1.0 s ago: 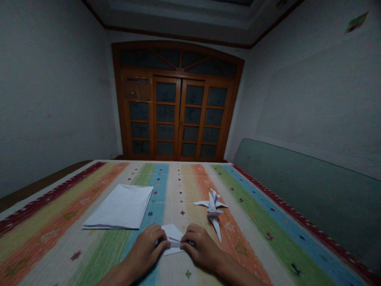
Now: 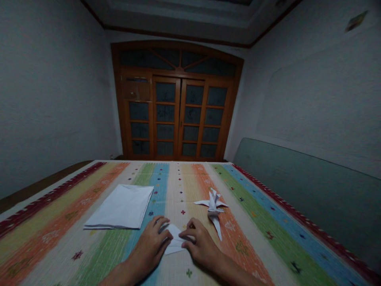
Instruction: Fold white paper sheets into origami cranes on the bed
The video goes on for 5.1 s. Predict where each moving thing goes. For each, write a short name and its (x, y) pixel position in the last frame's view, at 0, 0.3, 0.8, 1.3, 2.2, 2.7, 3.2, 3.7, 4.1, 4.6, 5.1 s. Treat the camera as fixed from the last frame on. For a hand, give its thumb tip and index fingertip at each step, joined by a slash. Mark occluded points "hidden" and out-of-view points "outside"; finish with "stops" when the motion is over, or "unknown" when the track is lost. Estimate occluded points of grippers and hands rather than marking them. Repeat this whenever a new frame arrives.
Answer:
left hand: (166, 238)/(172, 240) (166, 242)/(171, 243) (167, 243)/(174, 239) (167, 243)/(174, 241) (167, 241)/(169, 242) (167, 242)/(170, 243) (168, 243)/(174, 242) (161, 246)/(171, 225) (159, 246)/(172, 227) (160, 242)/(175, 231) (172, 246)/(176, 229)
right hand: (185, 246)/(178, 237) (187, 242)/(179, 230) (186, 241)/(178, 235) (185, 240)/(179, 238) (189, 239)/(190, 238) (189, 237)/(188, 233) (190, 238)/(187, 234) (191, 239)/(185, 237) (186, 238)/(184, 237) (187, 239)/(182, 240) (193, 234)/(186, 234)

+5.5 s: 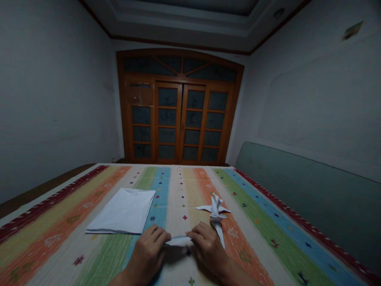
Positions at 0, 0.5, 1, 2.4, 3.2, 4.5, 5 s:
left hand: (160, 244)/(170, 244) (162, 242)/(168, 246) (162, 262)/(173, 250) (163, 248)/(171, 251) (169, 246)/(179, 245) (169, 251)/(177, 249) (172, 245)/(176, 252)
right hand: (194, 237)/(186, 237) (190, 240)/(185, 242) (194, 247)/(182, 240) (189, 245)/(185, 245) (187, 242)/(183, 238) (186, 245)/(182, 251) (184, 250)/(182, 252)

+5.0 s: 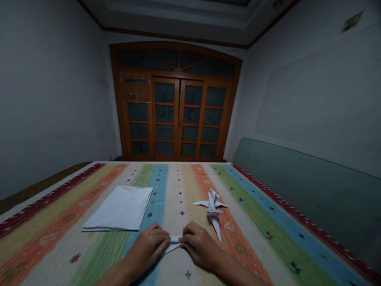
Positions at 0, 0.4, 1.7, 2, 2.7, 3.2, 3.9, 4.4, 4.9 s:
partly folded white paper crane: (174, 242) (173, 246) (173, 243) (173, 243) (175, 240) (175, 234) (178, 235) stops
left hand: (169, 241)/(173, 247) (167, 239)/(170, 244) (166, 244)/(166, 245) (167, 248)/(169, 247) (161, 253)/(170, 247) (166, 244)/(172, 240) (167, 244)/(177, 235) (173, 244)/(176, 246) (171, 247)/(173, 249)
right hand: (181, 245)/(179, 246) (182, 244)/(180, 245) (182, 245)/(177, 242) (183, 242)/(180, 243) (179, 243)/(178, 242) (177, 242)/(185, 219) (177, 238)/(182, 232) (177, 248)/(183, 228) (177, 245)/(183, 226)

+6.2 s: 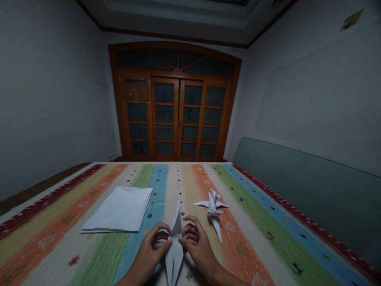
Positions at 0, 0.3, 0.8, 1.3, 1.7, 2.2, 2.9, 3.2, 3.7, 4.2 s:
partly folded white paper crane: (174, 246) (174, 248) (174, 249) (175, 233) (175, 232) (176, 230) (174, 235) (176, 238) (177, 244) (177, 251)
left hand: (176, 239)/(170, 235) (174, 240)/(173, 243) (178, 243)/(173, 244) (171, 243)/(175, 236) (167, 244)/(175, 249) (174, 243)/(171, 242) (164, 250)/(171, 232) (167, 251)/(173, 235) (173, 260)/(179, 252) (168, 253)/(174, 258)
right hand: (176, 239)/(181, 223) (175, 242)/(174, 240) (179, 241)/(173, 245) (180, 243)/(179, 236) (185, 242)/(179, 246) (187, 243)/(179, 247) (184, 242)/(183, 248) (179, 247)/(177, 248) (182, 244)/(181, 250) (183, 247)/(176, 250)

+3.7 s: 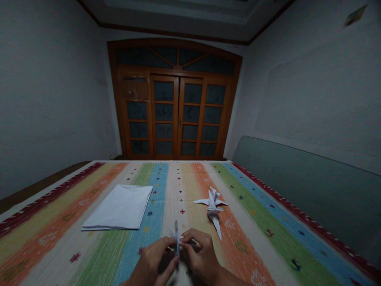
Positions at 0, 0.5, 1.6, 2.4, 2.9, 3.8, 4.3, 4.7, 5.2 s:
partly folded white paper crane: (177, 241) (177, 248) (179, 247) (178, 250) (177, 242) (176, 242) stops
left hand: (173, 257)/(179, 249) (168, 250)/(174, 255) (169, 254)/(177, 258) (172, 250)/(177, 248) (171, 243)/(176, 231) (170, 238)/(172, 232) (167, 245)/(169, 244) (166, 244)/(169, 247) (168, 240)/(171, 237)
right hand: (182, 241)/(181, 247) (183, 244)/(176, 247) (185, 248)/(182, 248) (182, 250)/(186, 253) (178, 243)/(178, 240) (174, 247)/(173, 243) (174, 254)/(174, 249) (173, 248)/(176, 247) (176, 252)/(172, 243)

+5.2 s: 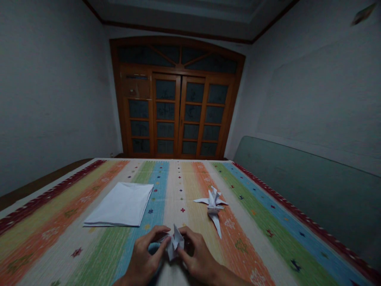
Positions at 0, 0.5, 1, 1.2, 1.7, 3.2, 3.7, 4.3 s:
partly folded white paper crane: (174, 242) (177, 246) (179, 235) (178, 236) (176, 240) (179, 240) (174, 237) (178, 230)
left hand: (168, 238)/(171, 235) (169, 245)/(173, 249) (179, 243)/(174, 223) (177, 239)/(171, 225) (173, 248)/(172, 227) (176, 249)/(176, 239) (174, 243)/(171, 232) (175, 242)/(170, 225)
right hand: (176, 250)/(171, 241) (180, 254)/(174, 245) (176, 240)/(178, 239) (178, 238)/(178, 234) (184, 230)/(183, 222) (189, 232)/(187, 234) (179, 238)/(184, 225) (186, 231)/(182, 235)

